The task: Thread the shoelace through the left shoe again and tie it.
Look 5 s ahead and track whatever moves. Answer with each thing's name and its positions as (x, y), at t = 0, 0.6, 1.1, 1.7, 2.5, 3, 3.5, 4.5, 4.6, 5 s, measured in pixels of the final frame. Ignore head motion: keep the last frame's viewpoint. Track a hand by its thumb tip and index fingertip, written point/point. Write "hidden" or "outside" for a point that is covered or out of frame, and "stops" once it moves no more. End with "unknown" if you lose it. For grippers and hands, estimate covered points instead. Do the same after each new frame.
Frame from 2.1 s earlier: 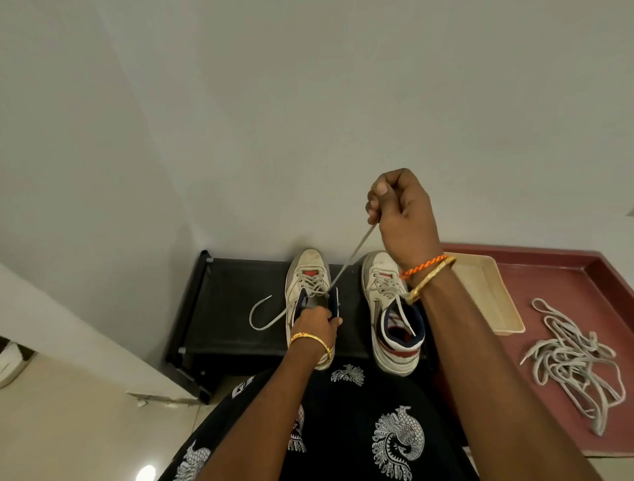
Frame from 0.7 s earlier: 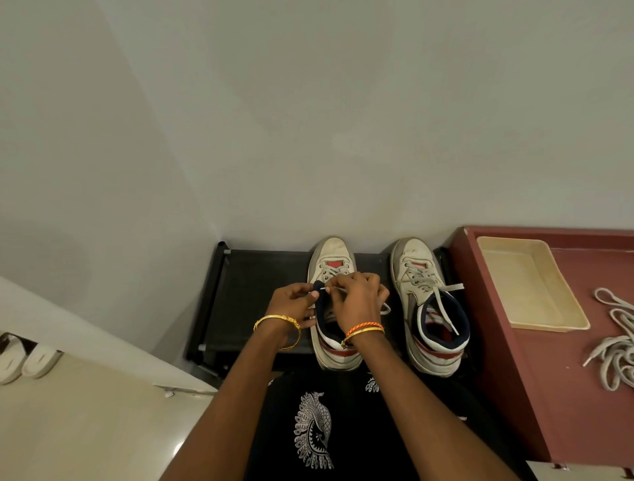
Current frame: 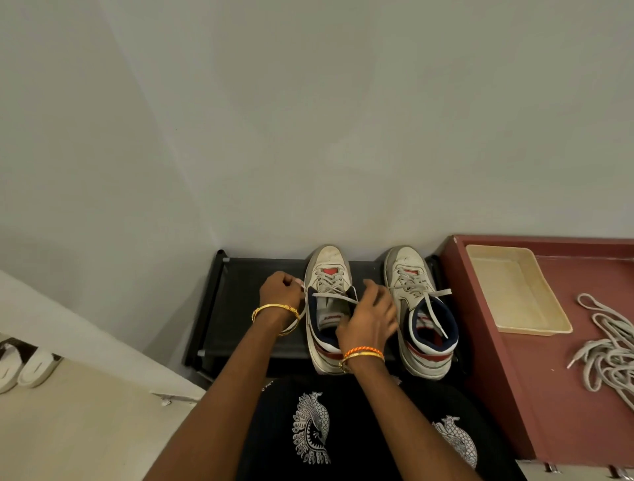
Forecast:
white shoelace: (329, 292) (313, 271) (319, 286) (323, 286) (338, 281) (341, 284) (333, 285) (358, 291) (358, 290) (344, 288)
left hand: (296, 280)/(298, 280) (257, 193)/(265, 188) (289, 265)/(297, 267) (316, 279)/(314, 282) (337, 271)/(321, 265) (337, 286)/(335, 284) (347, 297)/(346, 296) (359, 315)/(352, 321) (359, 316)/(352, 323) (334, 297)/(332, 294)
right hand: (346, 317)/(368, 283) (346, 328)/(370, 291) (343, 328)/(362, 296) (346, 329)/(357, 301) (365, 284)/(352, 277) (347, 292)/(353, 291) (355, 299)/(358, 295) (409, 222)/(401, 223) (412, 212)/(404, 214) (399, 236)/(394, 251)

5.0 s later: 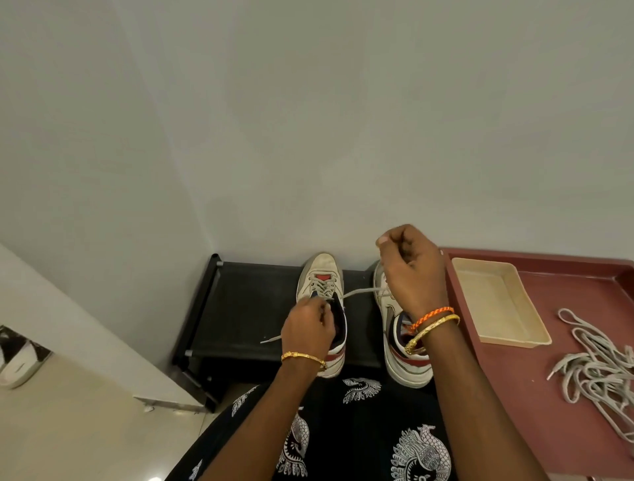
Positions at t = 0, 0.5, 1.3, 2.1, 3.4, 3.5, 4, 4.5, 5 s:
white shoelace: (331, 291) (321, 290) (323, 281) (324, 272) (325, 262) (324, 264) (323, 296) (327, 291) (326, 287)
left hand: (322, 299)/(319, 297) (306, 287)/(304, 300) (313, 235)/(322, 242) (332, 225)/(343, 229) (329, 213)/(311, 224) (327, 209)/(308, 222) (221, 294)/(215, 313) (314, 290)/(319, 280) (317, 295)/(313, 294)
right hand: (382, 238)/(377, 252) (339, 296)/(338, 300) (345, 228)/(340, 230) (331, 221)/(342, 228) (331, 220)/(333, 226) (335, 215)/(335, 217) (453, 293)/(464, 297) (336, 304)/(336, 294) (343, 295)/(337, 296)

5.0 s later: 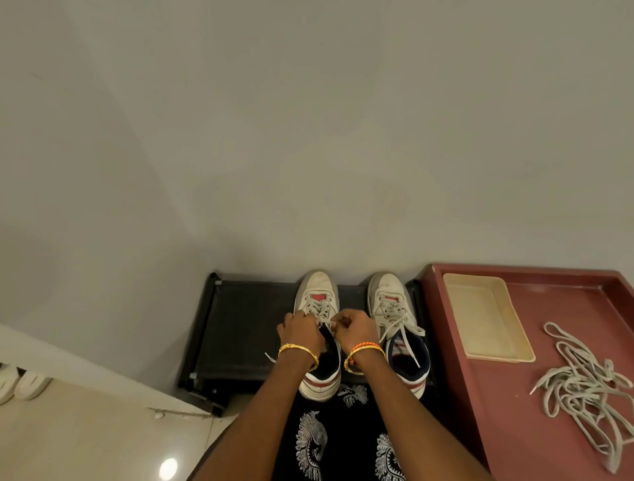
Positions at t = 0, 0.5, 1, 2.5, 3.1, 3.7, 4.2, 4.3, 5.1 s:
white sneaker with red and navy trim: (398, 334) (398, 334) (398, 334) (398, 334) (398, 334) (398, 334) (398, 334) (398, 334) (364, 335)
left hand: (312, 322)/(309, 318) (308, 318)/(306, 321) (302, 308)/(306, 311) (323, 310)/(326, 298) (319, 307)/(312, 310) (311, 306)/(308, 309) (316, 302)/(307, 299) (319, 309)/(307, 306) (333, 378)/(319, 383)
right hand: (337, 323)/(332, 323) (334, 322)/(332, 325) (340, 312)/(340, 326) (325, 311)/(322, 308) (335, 309)/(335, 316) (329, 329)/(336, 337) (346, 326)/(346, 333) (378, 323)/(377, 328) (360, 382)/(359, 375)

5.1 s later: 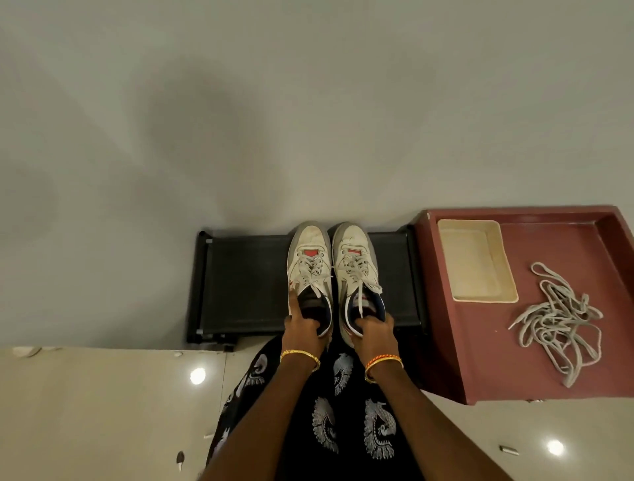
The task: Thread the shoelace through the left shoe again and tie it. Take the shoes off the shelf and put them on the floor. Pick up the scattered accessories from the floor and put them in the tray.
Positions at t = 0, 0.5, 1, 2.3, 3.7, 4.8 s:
white sneaker with red and navy trim: (310, 280) (312, 291) (305, 409) (310, 340) hidden hidden
white sneaker with red and navy trim: (358, 280) (358, 294) (397, 424) (345, 340) hidden hidden
metal nail clipper: hidden hidden hidden hidden outside (193, 465)
small white clip: hidden hidden hidden hidden (173, 467) (197, 438)
left hand: (329, 331)/(317, 335) (323, 333)/(317, 317) (322, 403)/(314, 381) (314, 354)/(312, 341) outside (206, 459)/(209, 457)
right hand: (355, 332)/(353, 325) (351, 323)/(358, 315) (381, 405)/(387, 368) (348, 362)/(343, 350) (193, 435)/(192, 436) (199, 433)/(192, 446)

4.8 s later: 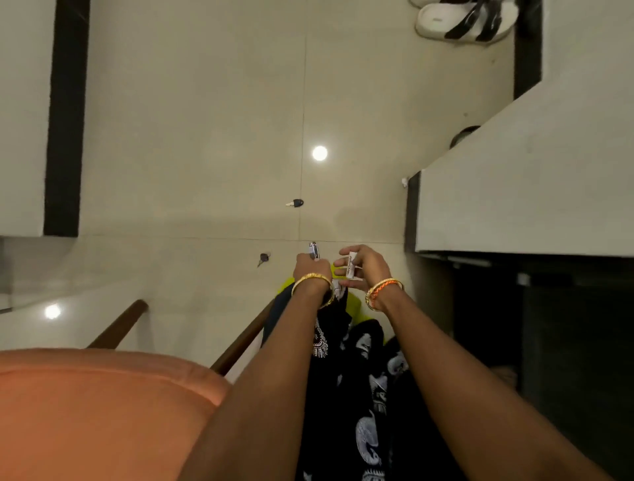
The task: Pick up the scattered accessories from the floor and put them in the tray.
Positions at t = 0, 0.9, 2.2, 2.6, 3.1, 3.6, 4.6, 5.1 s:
metal nail clipper: (314, 251) outside outside stops
small white clip: (352, 265) outside outside stops
black-headed key: (295, 203) (295, 203) (295, 203) (295, 203) (295, 203) (295, 203) (305, 224) (395, 344)
left hand: (318, 264)/(316, 261) outside outside outside (374, 306)/(361, 308) (265, 247)/(255, 253) (279, 243)/(289, 245) (357, 329)/(370, 345)
right hand: (355, 264)/(340, 255) outside outside outside (399, 324)/(426, 373) (307, 225)/(312, 206) (306, 233)/(302, 225) (410, 333)/(398, 332)

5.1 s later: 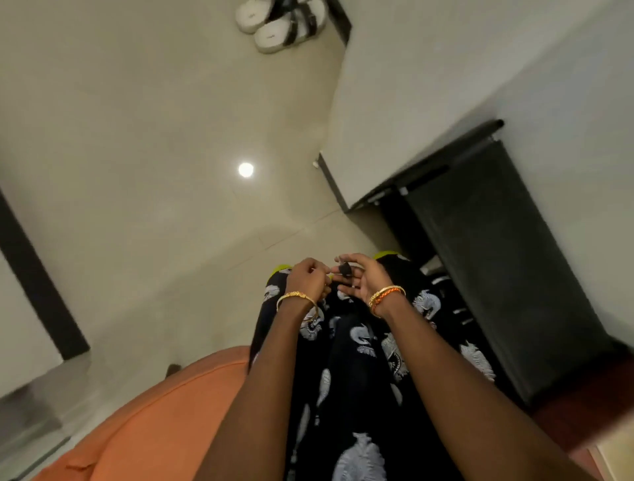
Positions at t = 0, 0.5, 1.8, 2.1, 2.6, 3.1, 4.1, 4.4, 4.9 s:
black-headed key: (345, 268) (590, 374) outside stops
black-headed key: hidden (544, 362) outside outside outside stops
left hand: (323, 274)/(334, 278) (533, 353)/(545, 349) outside outside outside outside outside outside outside
right hand: (353, 259)/(345, 261) (585, 383)/(596, 374) outside outside outside outside outside outside outside

